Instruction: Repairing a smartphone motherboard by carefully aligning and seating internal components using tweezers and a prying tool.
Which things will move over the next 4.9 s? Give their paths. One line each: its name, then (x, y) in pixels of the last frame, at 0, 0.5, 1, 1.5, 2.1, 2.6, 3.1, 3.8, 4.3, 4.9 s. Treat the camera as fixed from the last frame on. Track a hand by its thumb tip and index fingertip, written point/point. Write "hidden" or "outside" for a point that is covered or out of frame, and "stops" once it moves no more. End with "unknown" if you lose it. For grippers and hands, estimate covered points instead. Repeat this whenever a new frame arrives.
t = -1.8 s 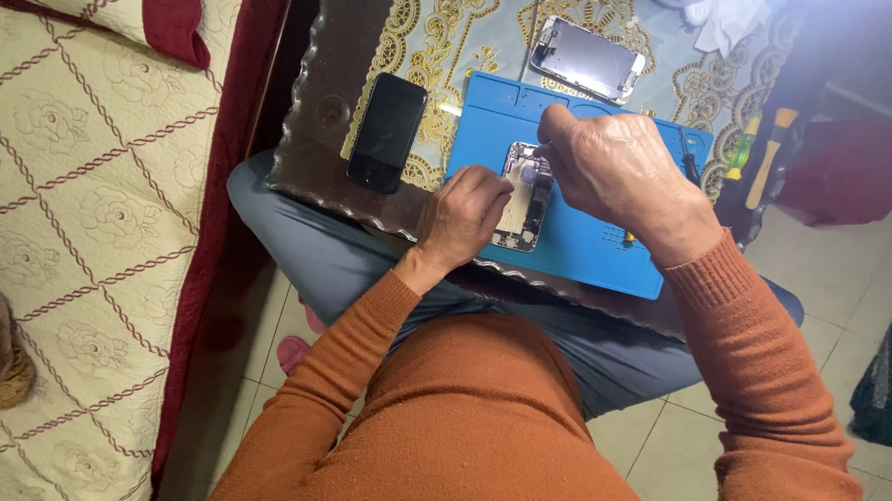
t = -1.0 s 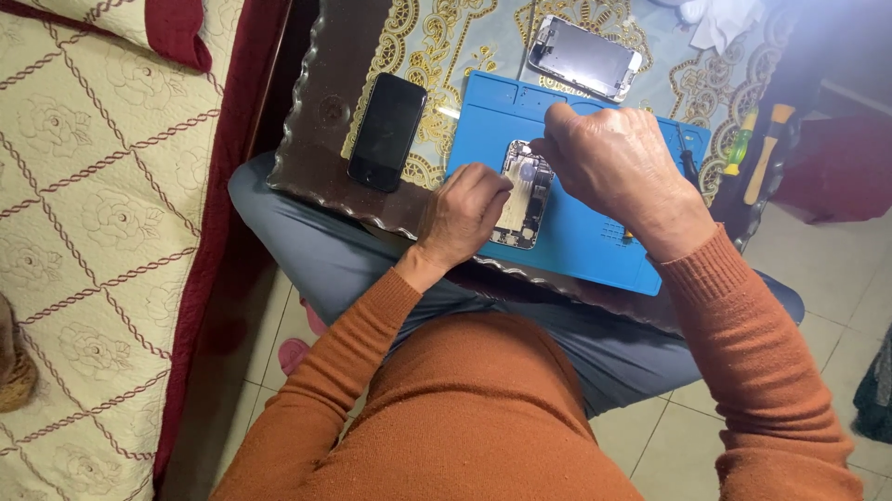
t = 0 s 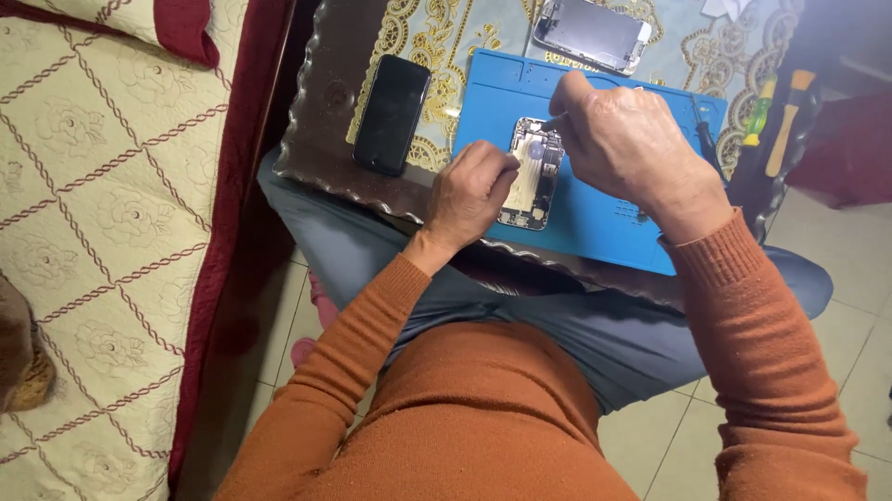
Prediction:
opened smartphone chassis: (530, 174) (531, 173) (530, 172) (532, 176) (540, 181) (540, 181) (547, 161) (542, 166) (546, 156) (543, 159)
black and silver precision screwdriver: (552, 124) (553, 125) (553, 125) (555, 128) (563, 134) (566, 133) (595, 193) (581, 198) stops
left hand: (511, 171)/(511, 170) (512, 172)/(513, 168) (510, 174)/(514, 168) (510, 174)/(518, 164) (521, 169)/(526, 170) (523, 170)/(523, 171) (535, 220)/(526, 195) (535, 219)/(511, 201) (530, 210)/(526, 188) (490, 175)/(503, 168)
right hand: (569, 121)/(575, 110) (557, 114)/(594, 121) (559, 108)/(594, 123) (562, 116)/(598, 122) (580, 126)/(594, 129) (571, 143)/(577, 129) (595, 210)/(584, 193) (574, 220)/(576, 200) stops

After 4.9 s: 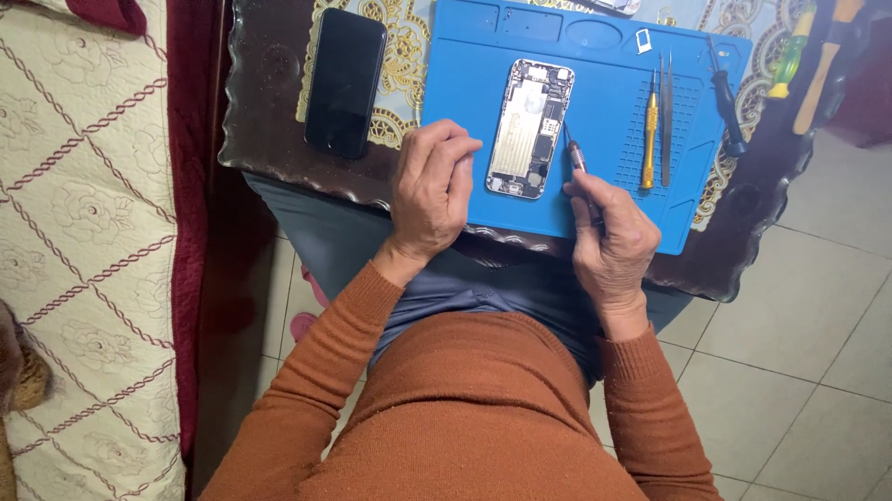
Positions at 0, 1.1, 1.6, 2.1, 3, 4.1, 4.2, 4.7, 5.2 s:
opened smartphone chassis: (530, 129) (532, 132) (537, 134) (536, 146) (535, 143) (555, 142) (556, 142) (547, 147) (542, 148)
black and silver precision screwdriver: (580, 167) (580, 171) (595, 166) (629, 159) (596, 162) (612, 201) (611, 201) (588, 195) (584, 193)
left hand: (467, 152)/(482, 142) (519, 189)/(501, 175) (558, 188)/(530, 128) (468, 180)/(541, 139) (482, 145)/(471, 122) (507, 85)/(519, 82) (521, 95)/(534, 84) (541, 130)/(546, 87) (536, 133)/(543, 98)
right hand: (576, 194)/(574, 174) (573, 197)/(573, 174) (584, 207)/(592, 170) (613, 204)/(626, 163) (596, 192)/(598, 161) (626, 215)/(618, 201) (623, 215)/(617, 206) (585, 208)/(589, 197) (582, 205)/(588, 196)

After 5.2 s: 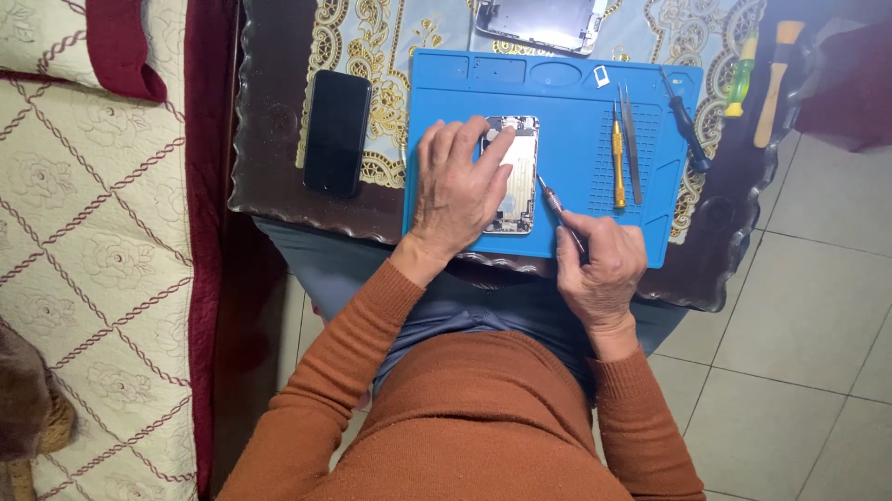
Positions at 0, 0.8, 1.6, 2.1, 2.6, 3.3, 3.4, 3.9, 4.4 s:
black and silver precision screwdriver: (560, 213) (555, 210) (560, 208) (564, 208) (556, 198) (552, 185) stops
left hand: (510, 162)/(513, 131) (349, 208)/(335, 186) (599, 302)/(615, 282) (568, 220)/(573, 215) (555, 213)/(549, 202) (562, 213)/(557, 221) (577, 218)/(579, 224) (587, 226)/(590, 237) (567, 206)/(566, 240)
right hand: (560, 224)/(564, 215) (558, 226)/(564, 216) (571, 226)/(574, 214) (652, 265)/(649, 268) (646, 252)/(648, 249) (651, 255)/(656, 245) (629, 260)/(632, 248) (624, 262)/(627, 244) (578, 217)/(576, 184)

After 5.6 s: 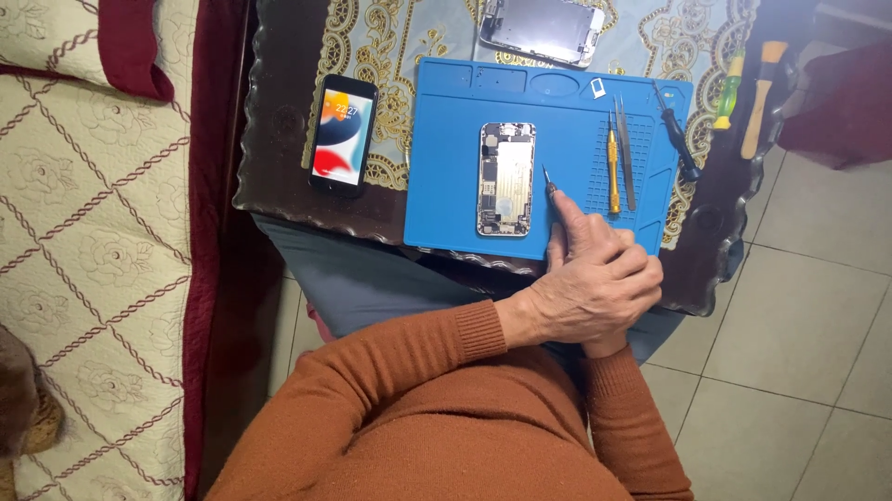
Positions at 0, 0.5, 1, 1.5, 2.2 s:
black and silver precision screwdriver: (553, 196) (551, 196) (557, 199) (562, 210) (561, 217)
left hand: (623, 267)/(642, 268) (570, 220)/(579, 250) (651, 300)/(634, 288) (521, 228)/(499, 180) (500, 159)/(493, 142)
right hand: (573, 227)/(568, 192) (559, 226)/(559, 197) (556, 221)/(566, 201) (562, 228)/(564, 206) (558, 229)/(561, 207)

